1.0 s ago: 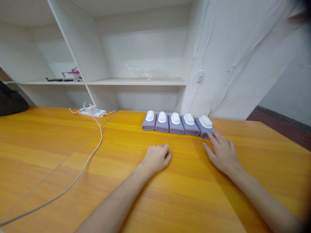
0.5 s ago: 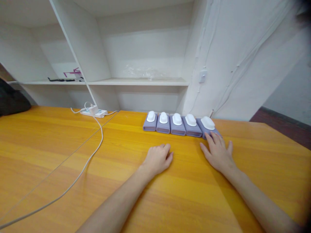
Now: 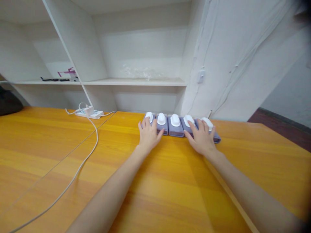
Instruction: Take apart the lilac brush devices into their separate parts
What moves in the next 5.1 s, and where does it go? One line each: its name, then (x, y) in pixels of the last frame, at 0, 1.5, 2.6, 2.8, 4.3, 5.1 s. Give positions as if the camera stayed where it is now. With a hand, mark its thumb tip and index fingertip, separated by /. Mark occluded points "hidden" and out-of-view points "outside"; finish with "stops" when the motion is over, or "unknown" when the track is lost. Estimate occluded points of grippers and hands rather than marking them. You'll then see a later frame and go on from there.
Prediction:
lilac brush device: (149, 120) (146, 126) (138, 156) (138, 156) (99, 143) (99, 143)
lilac brush device: (162, 124) (163, 128) (161, 158) (162, 158) (115, 138) (118, 142)
lilac brush device body: (175, 126) (177, 129) (182, 161) (183, 162) (183, 162) (181, 156)
lilac brush device: (190, 126) (190, 130) (203, 163) (205, 165) (259, 162) (268, 169)
lilac brush device: (209, 130) (210, 131) (244, 177) (246, 178) outside outside
clear plastic cap: hidden hidden hidden hidden (178, 139) (165, 140)
white oval brush head: (175, 120) (176, 123) (182, 153) (182, 153) (182, 153) (179, 147)
left hand: (163, 129)/(157, 121) (169, 127)/(162, 117) (167, 157)/(160, 140) (170, 159)/(164, 141) (141, 135)/(140, 131) (172, 148)/(163, 134)
right hand: (187, 131)/(189, 122) (176, 129)/(182, 125) (185, 169)/(192, 155) (197, 164)/(198, 149) (243, 153)/(243, 141) (190, 172)/(188, 150)

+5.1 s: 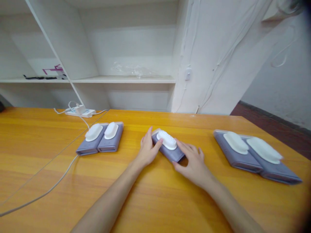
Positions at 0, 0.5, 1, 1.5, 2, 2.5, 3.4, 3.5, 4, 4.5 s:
lilac brush device body: (168, 146) (172, 144) (174, 149) (174, 150) (173, 150) (177, 148) (175, 146) (175, 147) (176, 146) (175, 142)
clear plastic cap: (155, 133) (156, 142) (157, 146) (155, 146) (154, 145) (145, 139) (147, 139) (147, 138) (144, 136) (144, 136)
small white roller: hidden hidden hidden hidden hidden (158, 145) (158, 141) stops
white oval brush head: (167, 139) (171, 137) (173, 142) (173, 144) (172, 144) (175, 143) (175, 140) (175, 140) (174, 139) (173, 136)
left hand: (161, 140)/(153, 129) (161, 149)/(158, 135) (164, 160)/(160, 137) (161, 160)/(159, 138) (160, 159)/(158, 138) (154, 148)/(149, 130) (154, 143)/(150, 131) (151, 141)/(150, 131) (167, 158)/(164, 137) (167, 158)/(165, 142)
right hand: (176, 160)/(175, 141) (186, 150)/(189, 137) (179, 156)/(185, 140) (177, 159)/(183, 140) (178, 158)/(182, 140) (180, 156)/(185, 139) (179, 153)/(184, 136) (179, 153)/(184, 136) (186, 153)/(184, 137) (185, 148)/(186, 138)

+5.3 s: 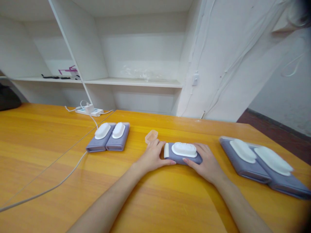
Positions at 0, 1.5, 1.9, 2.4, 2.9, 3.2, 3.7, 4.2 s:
small white roller: (166, 150) (165, 155) (164, 153) (164, 148) (150, 134) (152, 134) (154, 136) (150, 135)
left hand: (175, 165)/(168, 148) (176, 170)/(164, 154) (176, 167)/(162, 152) (166, 146)/(163, 141) (151, 136)/(149, 130) (151, 138)/(151, 132) (152, 141)/(152, 136) (168, 150)/(163, 135)
right hand: (185, 158)/(189, 146) (182, 166)/(186, 148) (182, 164)/(187, 148) (181, 162)/(188, 147) (182, 161)/(188, 147) (182, 161)/(188, 147) (181, 161)/(188, 147) (183, 159)/(189, 140)

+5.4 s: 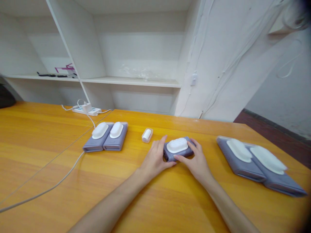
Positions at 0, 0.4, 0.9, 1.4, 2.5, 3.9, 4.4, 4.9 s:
lilac brush device body: (178, 151) (178, 151) (178, 151) (180, 151) (182, 153) (175, 143) (177, 145) (178, 145)
white oval brush head: (177, 145) (177, 145) (177, 145) (182, 146) (185, 146) (182, 148) (159, 135) (156, 138)
left hand: (175, 164)/(167, 136) (175, 164)/(169, 138) (175, 163)/(168, 139) (179, 167)/(174, 142) (180, 166)/(176, 144) (177, 162)/(175, 142) (158, 143)/(159, 134) (157, 145)/(158, 138)
right hand: (176, 154)/(185, 141) (177, 152)/(185, 141) (176, 153)/(185, 142) (174, 150)/(193, 136) (178, 149)/(190, 136) (176, 154)/(185, 142) stops

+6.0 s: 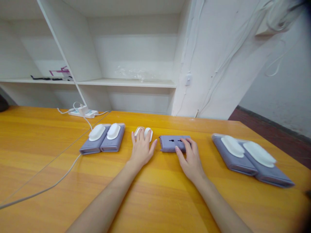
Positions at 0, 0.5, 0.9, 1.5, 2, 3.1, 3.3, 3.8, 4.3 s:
lilac brush device body: (174, 144) (171, 146) (169, 149) (171, 149) (170, 142) (168, 138) (167, 138) (165, 140) (159, 134)
lilac end cap with spring: hidden (183, 149) (182, 151) (185, 151) (174, 159) (173, 155) (173, 154) (172, 155) (168, 160)
left hand: (155, 142)/(152, 131) (168, 159)/(163, 135) (170, 161)/(164, 140) (170, 162)/(165, 138) (160, 141)/(156, 134) (166, 142)/(163, 133) (165, 142)/(163, 134) (165, 144)/(167, 141) (160, 138)/(162, 138)
right hand: (178, 148)/(180, 139) (191, 142)/(194, 138) (181, 146)/(181, 139) (183, 146)/(184, 139) (176, 156)/(173, 144) (172, 156)/(170, 141) (172, 154)/(169, 141) (172, 157)/(169, 142) (169, 162)/(167, 146)

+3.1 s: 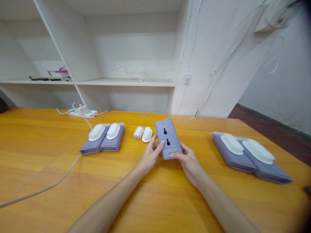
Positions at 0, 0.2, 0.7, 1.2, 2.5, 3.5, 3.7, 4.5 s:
lilac brush device body: (167, 137) (167, 136) (164, 139) (158, 133) (160, 137) (164, 138) (165, 136) (165, 132)
lilac end cap with spring: (172, 153) (172, 153) (171, 154) (168, 159) (197, 139) (188, 142) (188, 142) (171, 148)
left hand: (165, 141)/(162, 132) (164, 141)/(162, 133) (165, 143)/(166, 139) (159, 137)/(161, 137) (158, 138)/(158, 137) (169, 155)/(165, 154) (174, 163)/(173, 151) (172, 158)/(166, 138)
right hand: (171, 154)/(169, 140) (171, 152)/(169, 140) (171, 155)/(168, 141) (168, 161)/(167, 144) (201, 140)/(202, 138) (190, 142)/(193, 136) (189, 143)/(192, 136) (172, 153)/(175, 144)

